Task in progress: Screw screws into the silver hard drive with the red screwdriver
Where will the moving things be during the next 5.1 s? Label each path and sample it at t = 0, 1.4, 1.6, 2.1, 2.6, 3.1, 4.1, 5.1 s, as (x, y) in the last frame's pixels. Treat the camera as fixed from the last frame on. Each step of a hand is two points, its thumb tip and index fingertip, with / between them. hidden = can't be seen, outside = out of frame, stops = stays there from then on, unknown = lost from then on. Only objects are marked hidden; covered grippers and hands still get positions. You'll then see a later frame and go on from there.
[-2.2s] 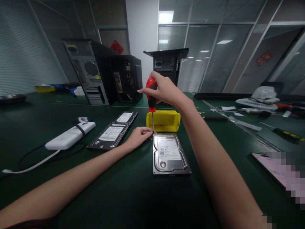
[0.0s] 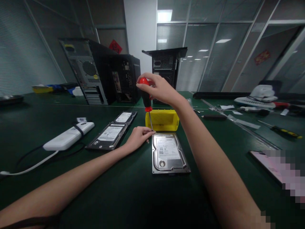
red and black screwdriver: (147, 101) (154, 101) (153, 101) (152, 101) stops
left hand: (145, 134)/(145, 138) (140, 126)/(144, 135) (140, 127)/(143, 135) (145, 135)/(143, 136) stops
right hand: (128, 86)/(127, 86) (135, 88)/(140, 86) (136, 88)/(139, 86) (131, 89)/(137, 86) (130, 89)/(136, 86) (133, 86)/(135, 86) (129, 90)/(135, 85) (132, 84)/(132, 86)

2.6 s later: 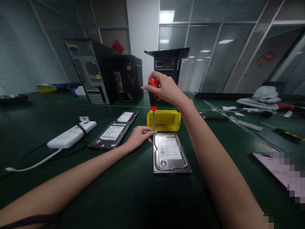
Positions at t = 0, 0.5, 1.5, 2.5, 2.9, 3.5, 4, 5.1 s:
left hand: (146, 133)/(146, 136) (145, 133)/(146, 135) (145, 134)/(145, 135) (147, 134)/(146, 136) (142, 125)/(146, 135) (142, 127)/(145, 135) (144, 133)/(146, 137) (144, 132)/(145, 137)

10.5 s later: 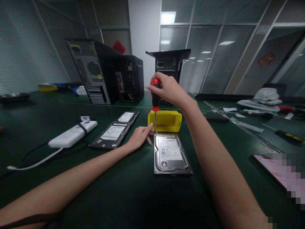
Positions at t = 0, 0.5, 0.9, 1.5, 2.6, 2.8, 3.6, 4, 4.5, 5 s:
left hand: (143, 126)/(145, 136) (144, 131)/(145, 137) (144, 132)/(145, 138) (145, 132)/(145, 138) (144, 134)/(147, 134) (144, 132)/(146, 136) (148, 135)/(147, 138) (148, 134)/(147, 139) (147, 130)/(148, 136) (146, 129)/(147, 136)
right hand: (137, 90)/(141, 87) (136, 88)/(143, 89) (140, 88)/(143, 92) (137, 90)/(141, 89) (136, 92)/(145, 91) (136, 91)/(141, 90) (134, 88)/(136, 88) (134, 89)/(136, 88) (141, 81)/(141, 89) (138, 84)/(141, 88)

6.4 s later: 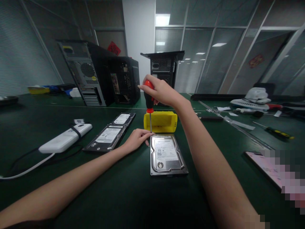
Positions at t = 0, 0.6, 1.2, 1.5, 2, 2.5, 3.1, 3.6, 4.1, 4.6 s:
left hand: (144, 135)/(144, 141) (143, 135)/(144, 141) (143, 135)/(144, 141) (142, 130)/(144, 138) (140, 127)/(143, 139) (140, 127)/(143, 138) (140, 127)/(143, 138) (139, 128)/(144, 138) (143, 134)/(144, 139) (143, 134)/(145, 137)

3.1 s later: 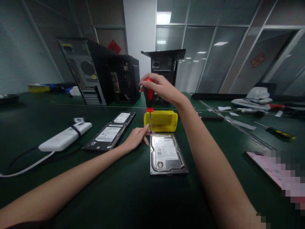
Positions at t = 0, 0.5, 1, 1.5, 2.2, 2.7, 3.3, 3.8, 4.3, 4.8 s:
left hand: (140, 126)/(143, 137) (140, 127)/(144, 137) (143, 133)/(144, 138) (143, 133)/(145, 136) (143, 134)/(144, 138) (140, 127)/(144, 136) (138, 124)/(144, 137) (139, 126)/(144, 137) (145, 134)/(142, 141) (144, 134)/(141, 142)
right hand: (131, 84)/(129, 88) (130, 85)/(131, 87) (131, 85)/(137, 88) (131, 85)/(130, 86) (129, 88)/(130, 88) (132, 84)/(129, 86) (127, 88)/(130, 88) (129, 86)/(136, 87) (127, 87)/(134, 87) (125, 87)/(132, 87)

